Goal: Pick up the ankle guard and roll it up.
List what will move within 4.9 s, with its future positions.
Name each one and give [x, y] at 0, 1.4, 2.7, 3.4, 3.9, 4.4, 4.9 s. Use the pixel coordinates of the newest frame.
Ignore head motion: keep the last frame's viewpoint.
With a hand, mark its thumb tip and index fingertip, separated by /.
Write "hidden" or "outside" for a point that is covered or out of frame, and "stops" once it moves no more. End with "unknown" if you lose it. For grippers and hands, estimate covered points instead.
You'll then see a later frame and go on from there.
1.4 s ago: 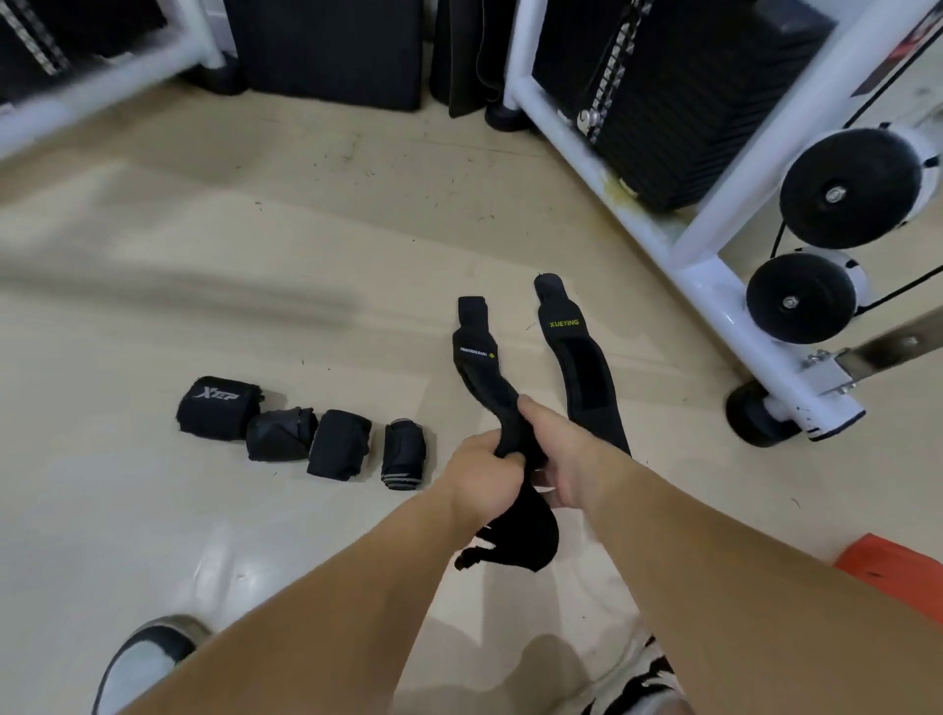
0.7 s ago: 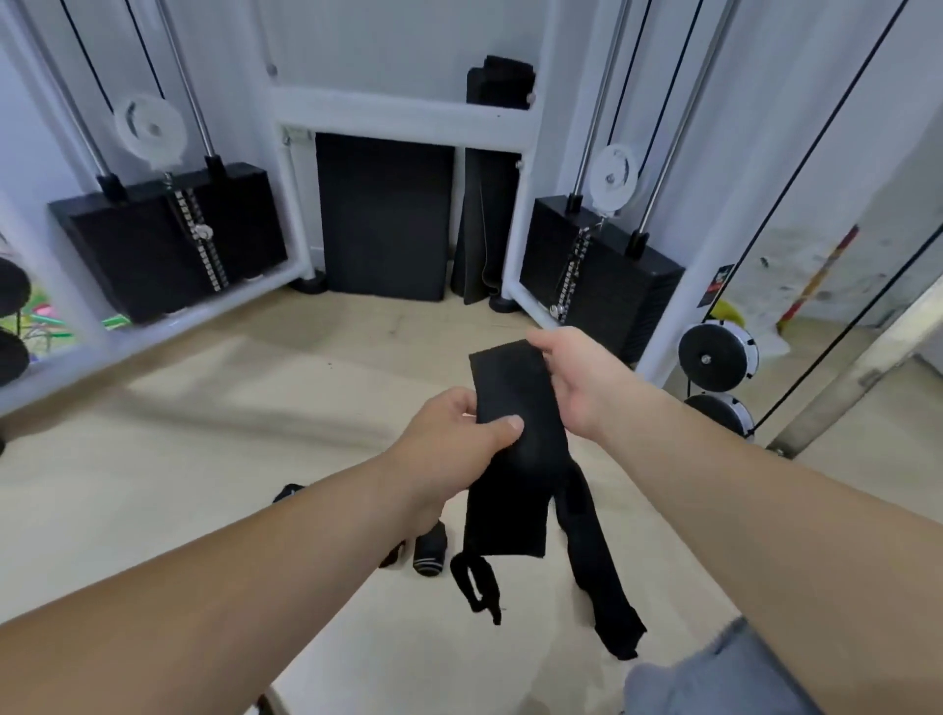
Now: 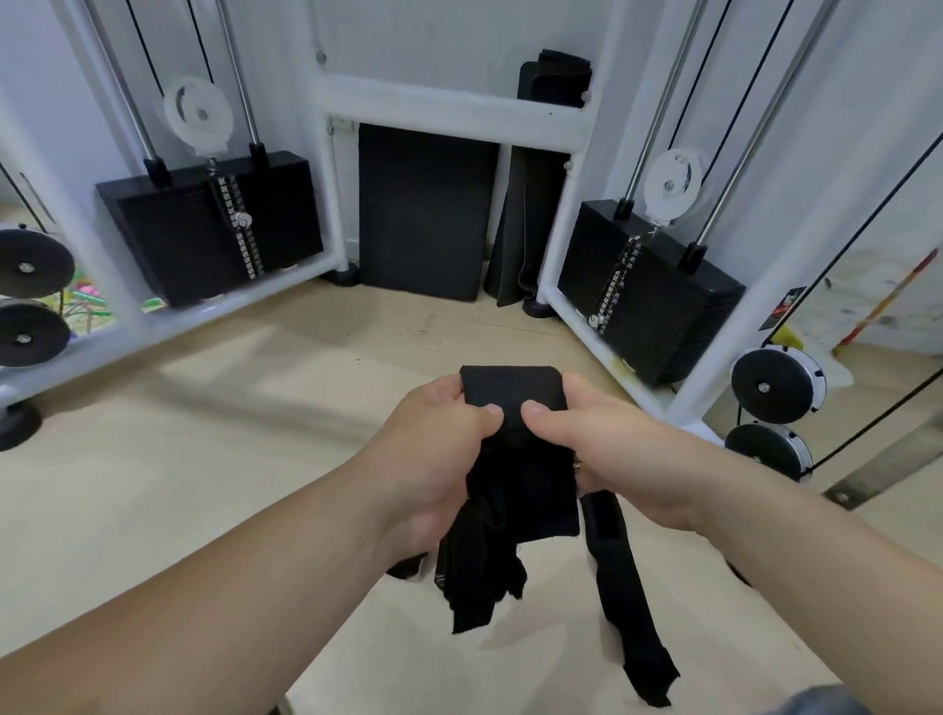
black wrap with white lettering: [508, 472] [544, 424] [538, 472] [548, 460] [552, 479] [525, 465] [568, 478]
left hand: [498, 416]/[531, 388] [498, 384]/[547, 352] [530, 376]/[550, 337] [535, 372]/[560, 352] [520, 389]/[552, 370] [520, 386]/[557, 363] [531, 412]/[568, 363]
right hand: [522, 403]/[513, 402] [571, 389]/[576, 390] [560, 381]/[553, 374] [558, 392]/[545, 372] [558, 390]/[553, 377] [558, 370]/[533, 386] [562, 402]/[549, 381]

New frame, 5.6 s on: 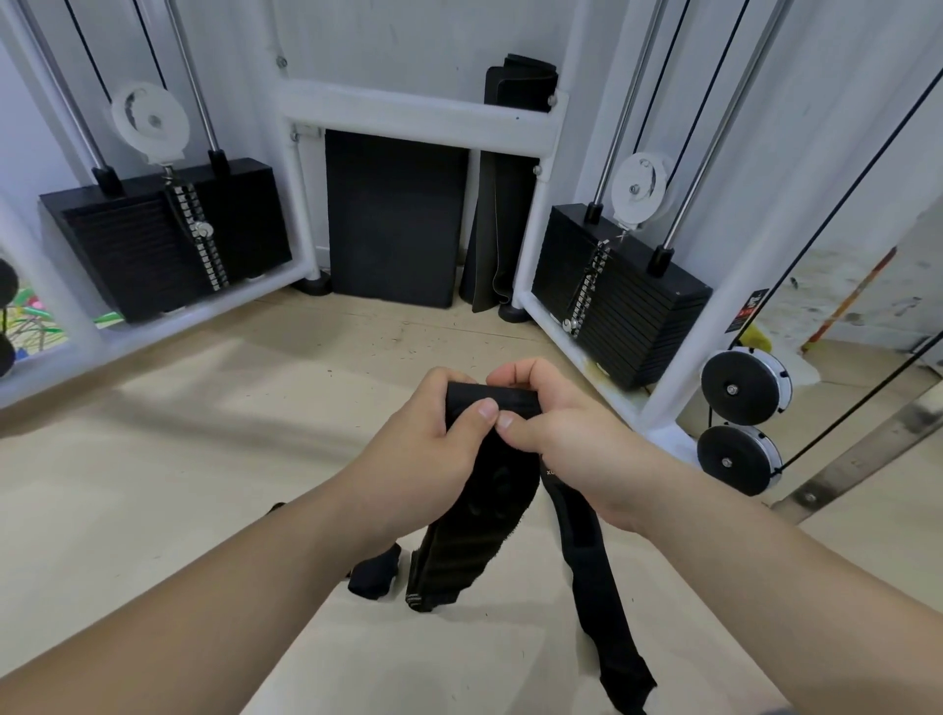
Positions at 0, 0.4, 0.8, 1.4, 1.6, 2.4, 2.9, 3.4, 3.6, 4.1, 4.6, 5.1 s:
black wrap with white lettering: [489, 479] [504, 500] [497, 480] [505, 481] [499, 490] [508, 468] [494, 463] [505, 476] [499, 478] [496, 449] [474, 467] [476, 451]
left hand: [487, 392]/[490, 396] [496, 397]/[501, 386] [498, 410]/[516, 390] [484, 362]/[504, 391] [484, 362]/[495, 382] [491, 372]/[493, 376] [491, 370]/[483, 374] [505, 398]/[501, 384] [495, 394]/[497, 369] [498, 379]/[483, 355] [473, 368]/[477, 345] [477, 340]/[486, 334]
right hand: [499, 422]/[487, 392] [514, 429]/[500, 344] [520, 373]/[485, 409] [516, 399]/[513, 396] [509, 396]/[506, 391] [516, 414]/[514, 388] [513, 355]/[461, 386] [520, 376]/[472, 416] [518, 362]/[469, 401] [512, 387]/[496, 377] [507, 424]/[490, 354] [499, 388]/[478, 370]

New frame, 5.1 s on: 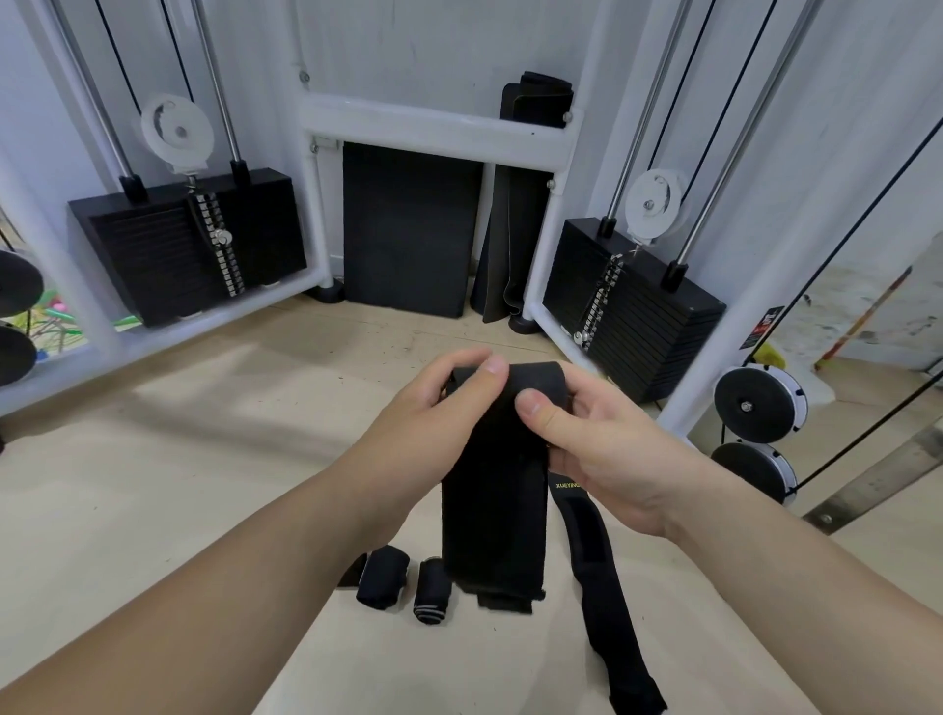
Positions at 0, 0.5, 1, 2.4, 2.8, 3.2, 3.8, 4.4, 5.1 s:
black wrap with white lettering: [498, 464] [494, 477] [513, 464] [492, 441] [501, 426] [530, 404] [528, 391] [527, 383] [529, 413]
left hand: [502, 354]/[510, 348] [520, 367]/[496, 373] [519, 371]/[502, 359] [510, 400]/[486, 355] [477, 359]/[485, 368] [508, 426]/[485, 437] [495, 419]/[501, 436] [502, 410]/[505, 427] [528, 440]/[535, 396]
right hand: [522, 402]/[500, 383] [528, 433]/[499, 365] [546, 351]/[488, 385] [509, 386]/[473, 407] [511, 387]/[489, 408] [546, 374]/[535, 365] [531, 396]/[542, 362] [514, 413]/[530, 358] [539, 414]/[505, 395]

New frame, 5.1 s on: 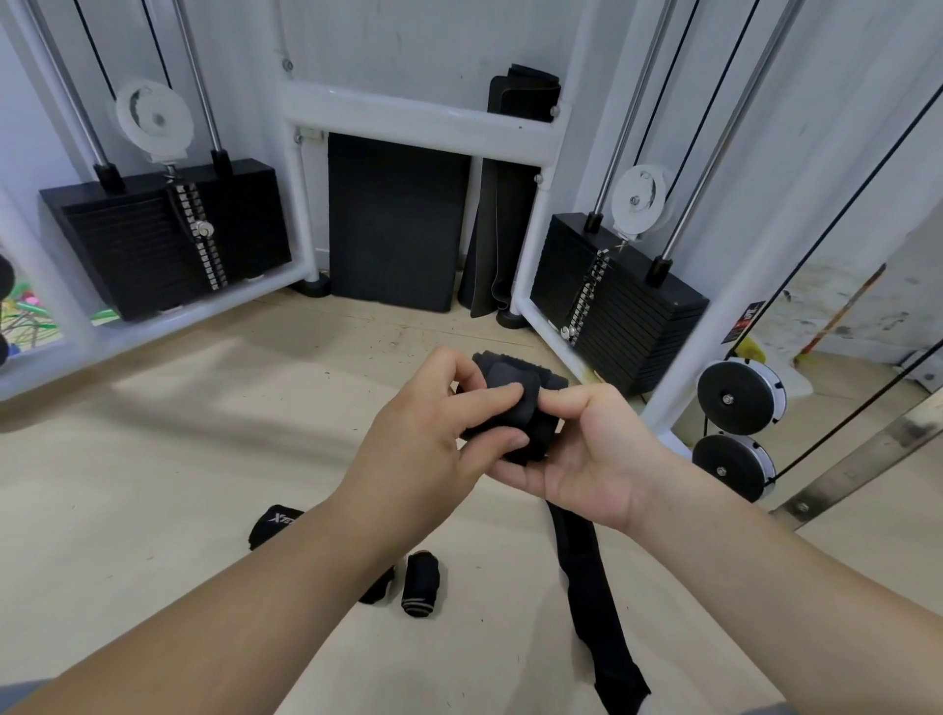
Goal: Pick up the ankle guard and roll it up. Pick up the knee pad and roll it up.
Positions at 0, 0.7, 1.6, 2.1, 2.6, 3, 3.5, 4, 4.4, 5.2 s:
black wrap with white lettering: [516, 405] [513, 409] [497, 454] [504, 540] [452, 590] [465, 597] [466, 606] stops
black wrap with yellow lettering: [584, 572] [584, 572] [584, 572] [584, 572] [584, 572] [584, 572] [584, 572] [572, 582] [542, 614] [553, 604]
left hand: [514, 432]/[521, 388] [510, 418]/[488, 362] [499, 440]/[477, 422] [453, 531]/[445, 554] [430, 601]/[445, 579] [445, 605]/[450, 606] [446, 584]/[456, 584] [494, 653]/[507, 654] [508, 679]/[503, 657] [507, 547]/[521, 599]
right hand: [525, 407]/[492, 388] [500, 390]/[501, 384] [509, 444]/[489, 458] [491, 530]/[517, 533] [445, 564]/[455, 578] [451, 579]/[466, 593] [502, 584]/[502, 599] [564, 649]/[575, 680] [550, 629]/[571, 638] [570, 594]/[556, 573]

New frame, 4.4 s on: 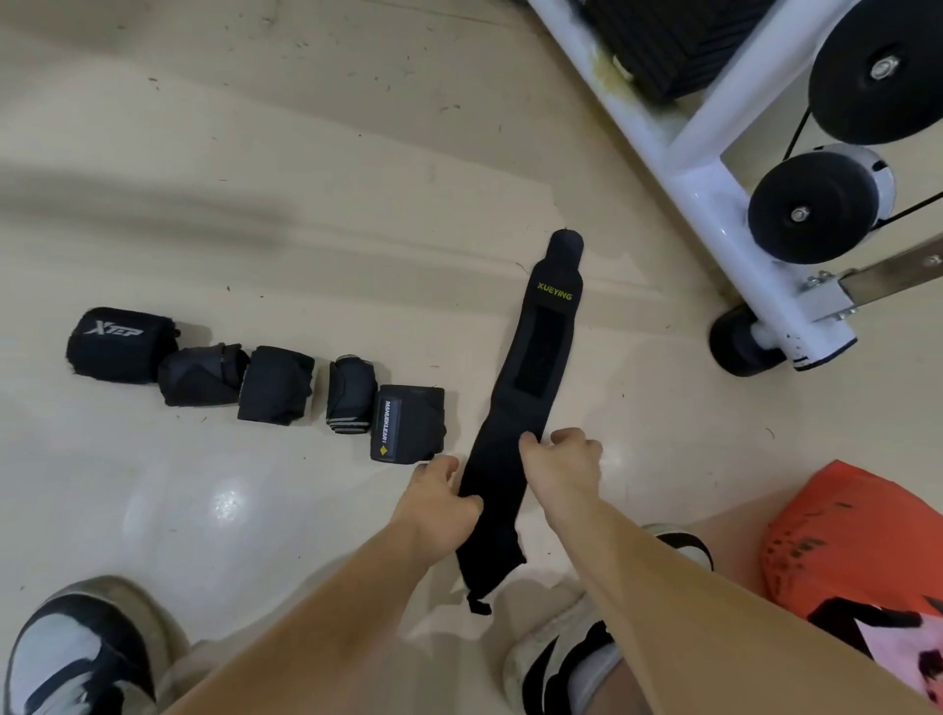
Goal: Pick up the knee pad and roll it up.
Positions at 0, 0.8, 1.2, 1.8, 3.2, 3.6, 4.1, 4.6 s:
black wrap with yellow lettering: [519, 413] [536, 416] [534, 363] [373, 236] [302, 262] [253, 160] [450, 241] [560, 123]
left hand: [475, 499]/[469, 472] [465, 362]/[491, 429] [498, 319]/[484, 316] unknown
right hand: [529, 434]/[554, 437] [569, 424]/[546, 390] [833, 590]/[576, 425] unknown

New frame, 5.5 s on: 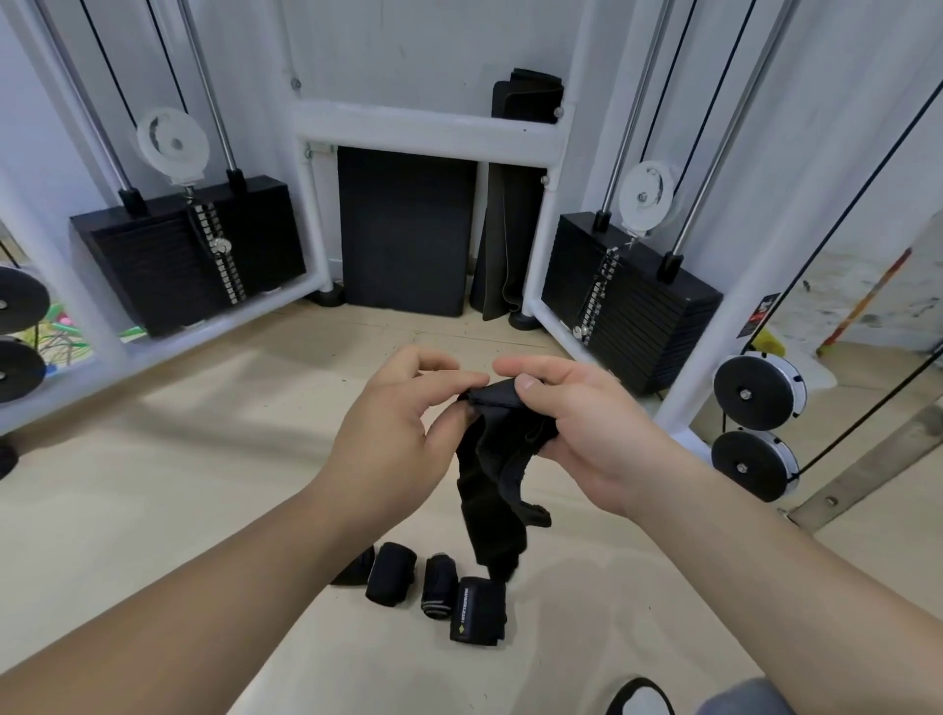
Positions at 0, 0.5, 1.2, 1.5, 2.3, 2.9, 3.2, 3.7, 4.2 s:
black wrap with yellow lettering: [498, 457] [462, 446] [498, 472] [492, 470] [482, 484] [456, 497] [483, 480] [463, 489] [502, 488]
left hand: [462, 401]/[491, 380] [434, 378]/[471, 373] [462, 385]/[490, 394] [452, 380]/[469, 375] [449, 383]/[472, 385] [442, 388]/[467, 396] [479, 400]/[483, 378] [462, 390]/[463, 377] [474, 393]/[497, 399]
right hand: [519, 382]/[495, 372] [517, 407]/[499, 369] [517, 390]/[501, 380] [509, 388]/[496, 346] [489, 402]/[487, 399] [475, 410]/[479, 422] [493, 403]/[496, 397] [502, 403]/[478, 383] [508, 401]/[477, 390]

